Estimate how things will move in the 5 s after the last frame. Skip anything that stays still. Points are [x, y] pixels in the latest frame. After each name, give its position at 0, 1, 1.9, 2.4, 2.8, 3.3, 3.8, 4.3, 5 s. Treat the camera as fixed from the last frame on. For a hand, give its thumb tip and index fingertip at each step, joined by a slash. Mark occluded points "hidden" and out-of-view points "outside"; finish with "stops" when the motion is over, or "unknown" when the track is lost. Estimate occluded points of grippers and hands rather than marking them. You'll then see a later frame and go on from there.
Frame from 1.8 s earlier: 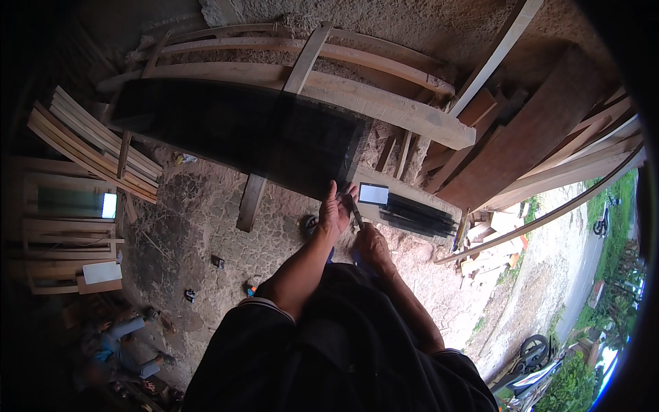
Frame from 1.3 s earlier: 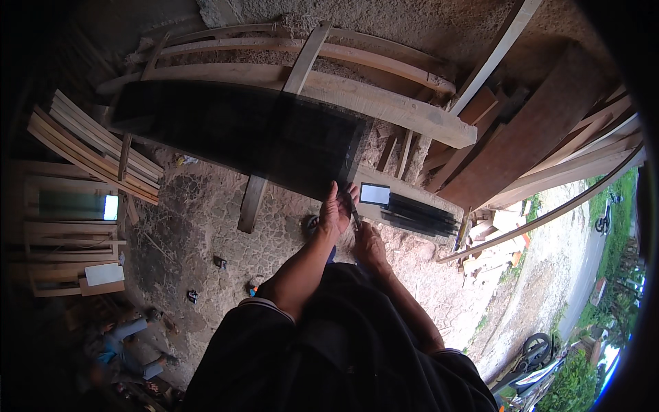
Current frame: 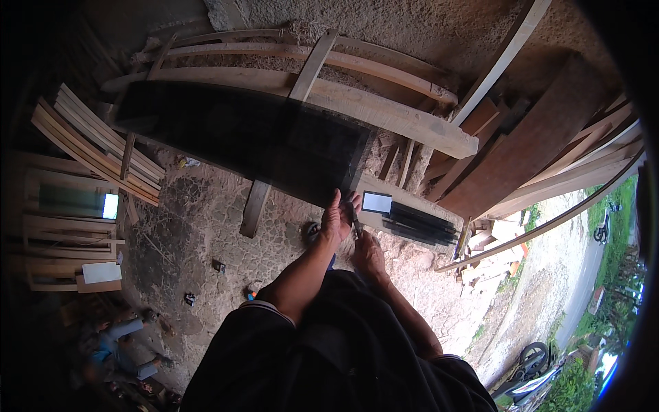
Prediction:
metal pliers: [355, 224] [357, 221] [362, 218] [364, 218] [364, 218] [366, 218] [365, 216] [365, 218] [376, 223]
left hand: [335, 190]/[353, 193] [335, 190]/[352, 193] [335, 189]/[353, 193] [335, 189]/[352, 193] [335, 189]/[353, 192] [336, 190]/[352, 193] [336, 190]/[351, 193] [336, 189]/[352, 192] [346, 203]/[358, 207]
right hand: [359, 241]/[362, 234] [361, 238]/[363, 238] [370, 236]/[372, 233] [373, 234]/[376, 233] [374, 233]/[376, 232] [376, 233]/[377, 230] [375, 232]/[376, 228] [375, 234]/[376, 231] [378, 241]/[378, 244]

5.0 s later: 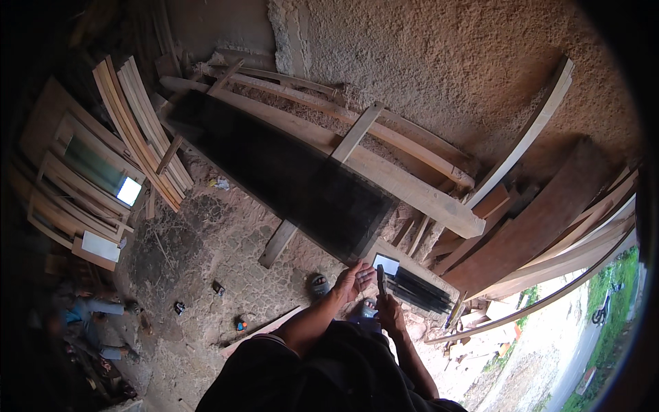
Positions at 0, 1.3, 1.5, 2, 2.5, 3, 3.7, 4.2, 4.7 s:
metal pliers: [382, 283] [486, 250] [479, 228] [409, 204] [417, 222] [416, 231] [436, 233] [439, 233] [444, 199]
left hand: [360, 261]/[369, 266] [357, 182]/[337, 162] [293, 212]/[275, 197] [221, 272]/[216, 275] [290, 331]/[286, 333] [300, 350]/[305, 349] [318, 341]/[318, 339] [245, 341]/[239, 337] [276, 362]/[265, 359]
right hand: [380, 299]/[379, 303] [474, 262]/[471, 258] [472, 241]/[470, 238] [419, 209]/[412, 200] [414, 228]/[409, 219] [420, 236]/[419, 240] [435, 240]/[433, 244] [435, 243]/[435, 247] [442, 208]/[444, 199]

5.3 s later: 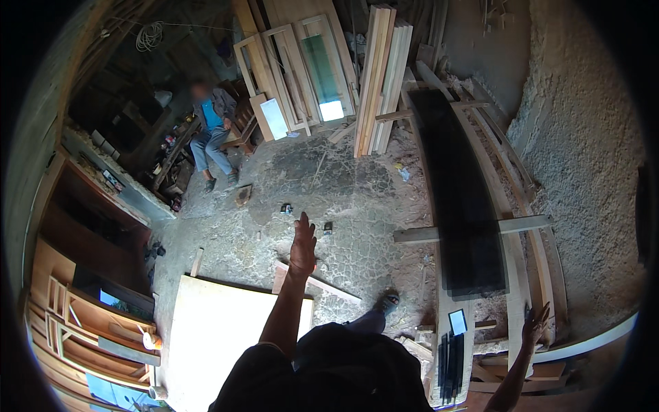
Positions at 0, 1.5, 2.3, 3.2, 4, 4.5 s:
left hand: [292, 225]/[302, 214] [370, 276]/[367, 262] [350, 225]/[363, 232] [333, 217]/[334, 220] [385, 154]/[386, 162] [418, 141]/[413, 150]
right hand: [534, 311]/[548, 303] [418, 332]/[412, 332] [378, 223]/[379, 216] [373, 245]/[379, 239] [431, 262]/[432, 271] [440, 274]/[439, 275]

